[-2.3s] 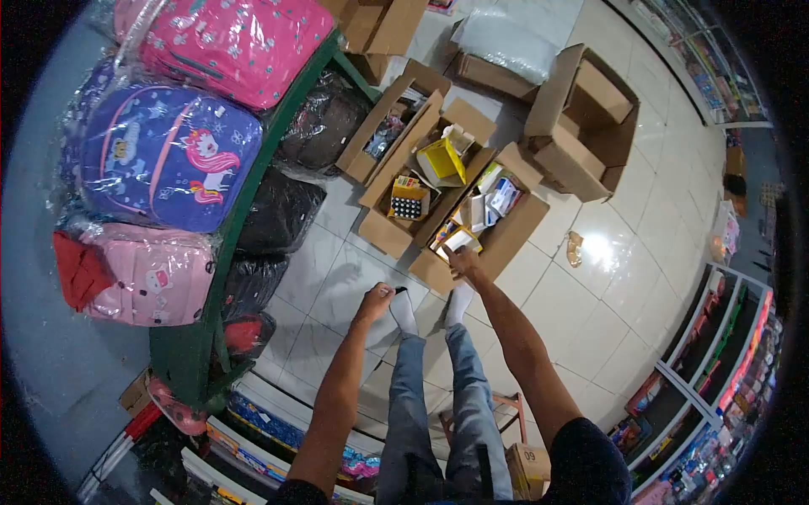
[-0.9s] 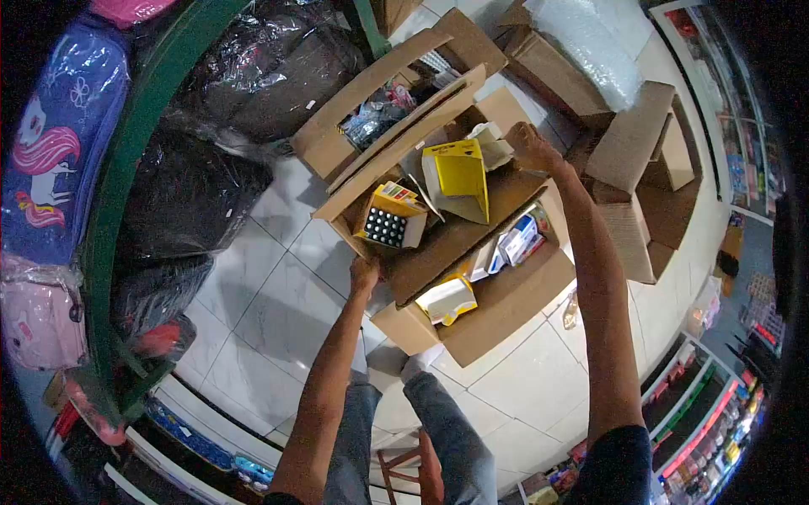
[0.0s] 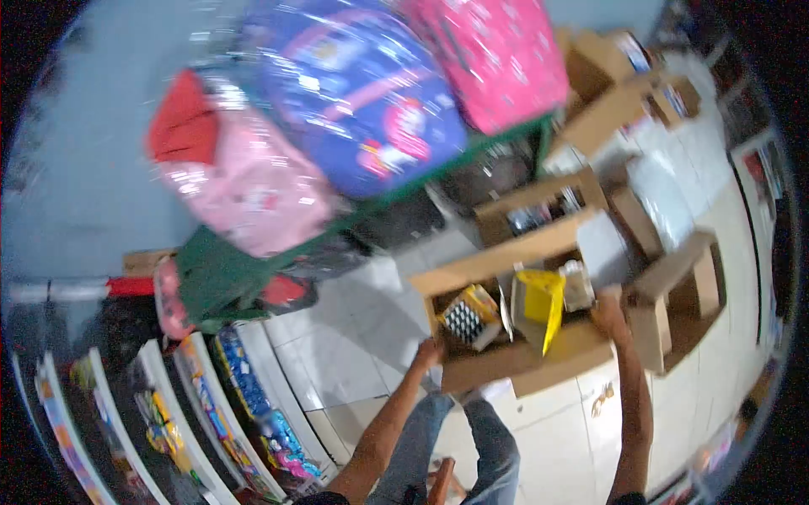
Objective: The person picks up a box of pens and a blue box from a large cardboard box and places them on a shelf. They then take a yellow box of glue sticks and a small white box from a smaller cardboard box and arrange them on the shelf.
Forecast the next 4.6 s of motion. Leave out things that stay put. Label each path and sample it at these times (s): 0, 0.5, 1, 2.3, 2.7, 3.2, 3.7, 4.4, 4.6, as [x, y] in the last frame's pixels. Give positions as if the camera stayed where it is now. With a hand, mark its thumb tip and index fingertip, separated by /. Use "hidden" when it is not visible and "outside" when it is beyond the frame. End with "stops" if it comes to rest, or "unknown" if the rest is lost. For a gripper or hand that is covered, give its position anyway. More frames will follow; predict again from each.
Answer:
open brown cardboard carton: [512, 316] [301, 456] [193, 431] [160, 274] [160, 264] [116, 261] [106, 268] stops
empty yellow STIK display box: [538, 307] [538, 307] [538, 307] [538, 307] [538, 307] [538, 307] [180, 244] [111, 280] [111, 286]
left hand: [442, 341]/[438, 341] [303, 423]/[307, 420] [244, 416]/[244, 413] [195, 312]/[197, 310] [195, 302]/[193, 298] [181, 321]/[184, 321] [195, 380]/[195, 378] [109, 290]/[114, 271] [103, 295]/[110, 279]
right hand: [591, 310]/[593, 292] [473, 438]/[482, 422] [261, 421]/[275, 411] [213, 251]/[219, 242] [216, 240]/[220, 230] [179, 260]/[181, 247] [183, 248]/[191, 242] [99, 259]/[105, 252] [98, 244]/[106, 238]

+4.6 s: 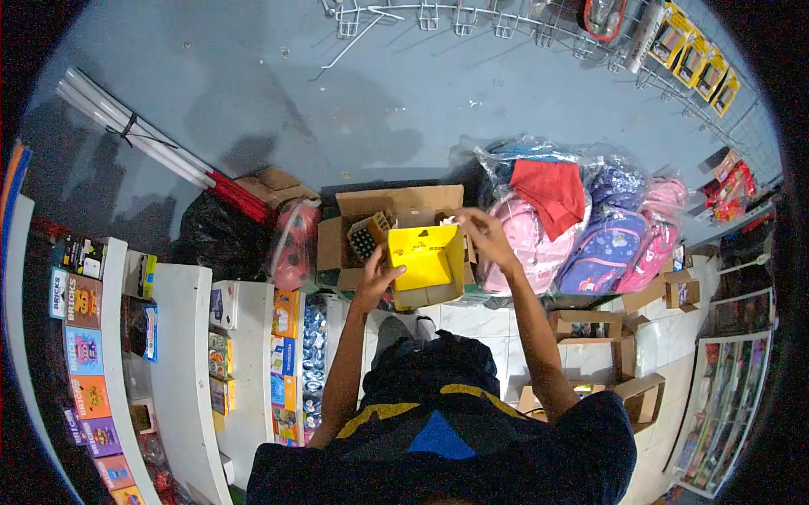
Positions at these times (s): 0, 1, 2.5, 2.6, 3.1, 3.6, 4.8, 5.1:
empty yellow STIK display box: [425, 265] [408, 247] [413, 249] [410, 252] [401, 251] [383, 259] [333, 292] [324, 299]
red cloth: [547, 193] [562, 194] [459, 237] [454, 247] [452, 243] [423, 262] [556, 171] [554, 180]
left hand: [402, 266]/[390, 242] [380, 253]/[367, 236] [373, 245]/[401, 221] [369, 244]/[406, 213] [358, 247]/[393, 217] [333, 256]/[362, 226] [292, 308]/[313, 279] [285, 326]/[301, 296]
right hand: [461, 223]/[457, 219] [585, 189]/[582, 180] [422, 288]/[417, 259] [422, 295]/[410, 264] [436, 288]/[425, 256] [436, 317]/[417, 281] [514, 196]/[540, 178] [389, 275]/[386, 255]

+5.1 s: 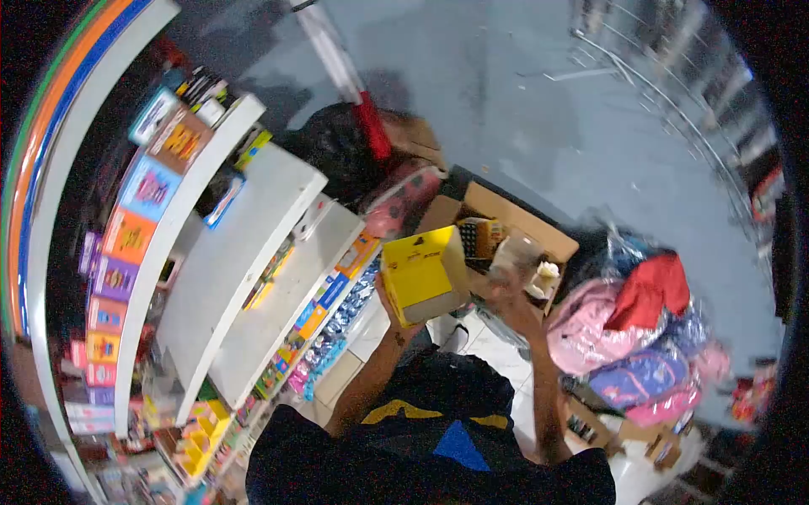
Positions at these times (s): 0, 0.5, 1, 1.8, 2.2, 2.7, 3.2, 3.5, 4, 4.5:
empty yellow STIK display box: [425, 274] [321, 256] [229, 246] [232, 230] stops
orange-yellow box of glue sticks: [479, 239] [479, 239] [479, 239] [479, 239] [479, 239] [479, 239] [479, 239] [477, 239] [477, 233] [418, 260]
left hand: [376, 277]/[408, 259] [325, 324]/[259, 287] [243, 289]/[190, 256] [246, 276]/[208, 242] [250, 276]/[206, 241] [251, 274]/[196, 256] [326, 316]/[283, 313] [359, 350]/[333, 341] [389, 342]/[376, 335] [413, 317]/[373, 277]
right hand: [495, 290]/[502, 270] [351, 257]/[354, 241] [295, 256]/[302, 244] [475, 372]/[479, 369] [463, 375]/[466, 373] [464, 372]/[466, 370] [477, 288]/[482, 277] [461, 262]/[466, 255] [473, 250]/[476, 249] [453, 279]/[454, 273]

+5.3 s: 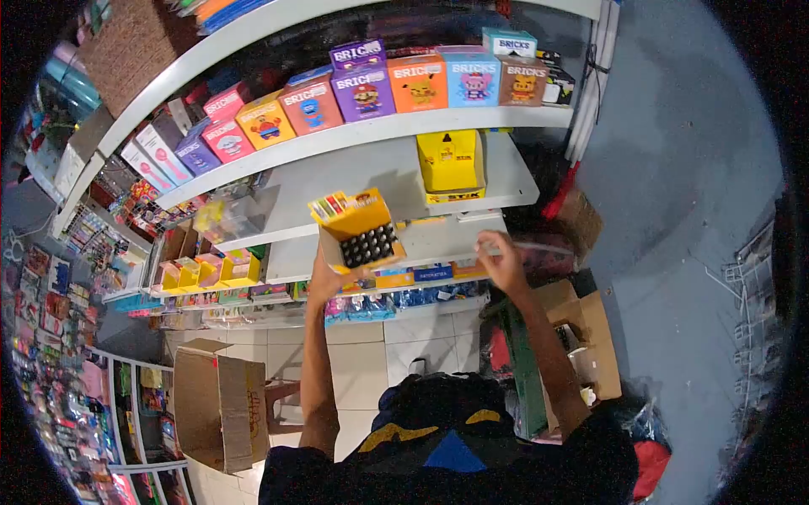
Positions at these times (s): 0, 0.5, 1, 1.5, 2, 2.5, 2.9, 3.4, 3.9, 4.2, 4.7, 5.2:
orange-yellow box of glue sticks: [358, 232] [328, 190] [309, 192] [308, 190] [275, 201] stops
left hand: [367, 272]/[342, 234] [331, 223]/[318, 191] [313, 275]/[270, 257] [362, 432]/[357, 436] [343, 420]/[343, 419] [350, 421]/[355, 426] [340, 412]/[347, 415] [328, 403]/[346, 408] [346, 388]/[353, 396] [362, 363]/[360, 369] [402, 343]/[400, 344] [388, 386]/[384, 387]
right hand: [478, 250]/[482, 234] [472, 211]/[486, 183] [356, 218]/[367, 172] [333, 216]/[347, 168] [295, 229]/[314, 181] [300, 231]/[315, 186] [298, 233]/[311, 187] [300, 236]/[310, 184] [399, 329]/[399, 318] [510, 408]/[512, 408] [544, 379]/[547, 377] [551, 357]/[555, 358]

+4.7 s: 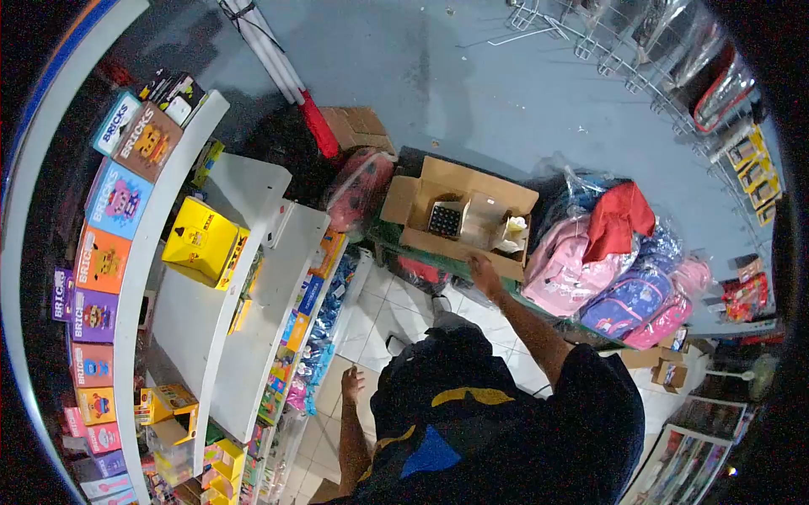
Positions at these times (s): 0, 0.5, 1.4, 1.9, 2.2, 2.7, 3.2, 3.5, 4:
green-white box of glue sticks: [446, 218] [443, 218] [414, 215] [320, 309] [299, 356] [282, 382] [247, 387] [196, 374] [181, 345]
left hand: [353, 366]/[354, 367] [388, 399]/[387, 401] [347, 336]/[336, 331] [334, 360]/[286, 341] [332, 401]/[277, 371] [315, 419]/[265, 396] [282, 417]/[234, 403] [268, 429]/[227, 433] [311, 446]/[297, 444]
right hand: [467, 263]/[468, 257] [454, 236]/[458, 233] [448, 203]/[448, 199] [341, 269]/[340, 265] [297, 312]/[294, 308] [266, 349]/[265, 344] [289, 409]/[229, 362] [242, 391]/[185, 346] [217, 359]/[175, 314]

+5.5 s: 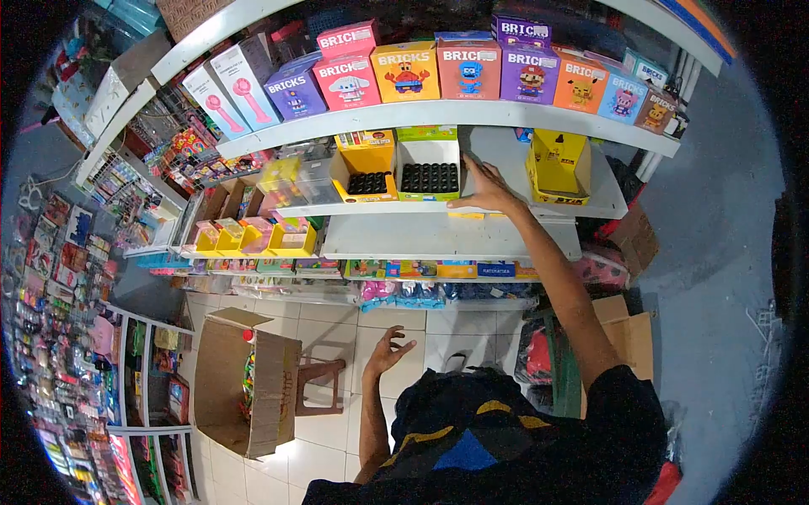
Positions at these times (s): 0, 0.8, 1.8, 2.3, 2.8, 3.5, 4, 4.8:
small white open box: [616, 413] [616, 413] [616, 413] [619, 413] [618, 414] [650, 403] [652, 355] [623, 335]
left hand: [415, 345]/[402, 327] [424, 351]/[413, 335] [432, 363]/[431, 364] [469, 347]/[465, 345] [445, 394]/[442, 391] [581, 363]/[585, 348] [635, 367]/[655, 328] [605, 354]/[620, 311]
right hand: [453, 208]/[468, 155] [455, 203]/[471, 154] [541, 444]/[542, 446] [603, 415]/[610, 414] [604, 421]/[616, 418] [642, 416]/[645, 413] [639, 383]/[648, 375] [623, 376]/[620, 348]

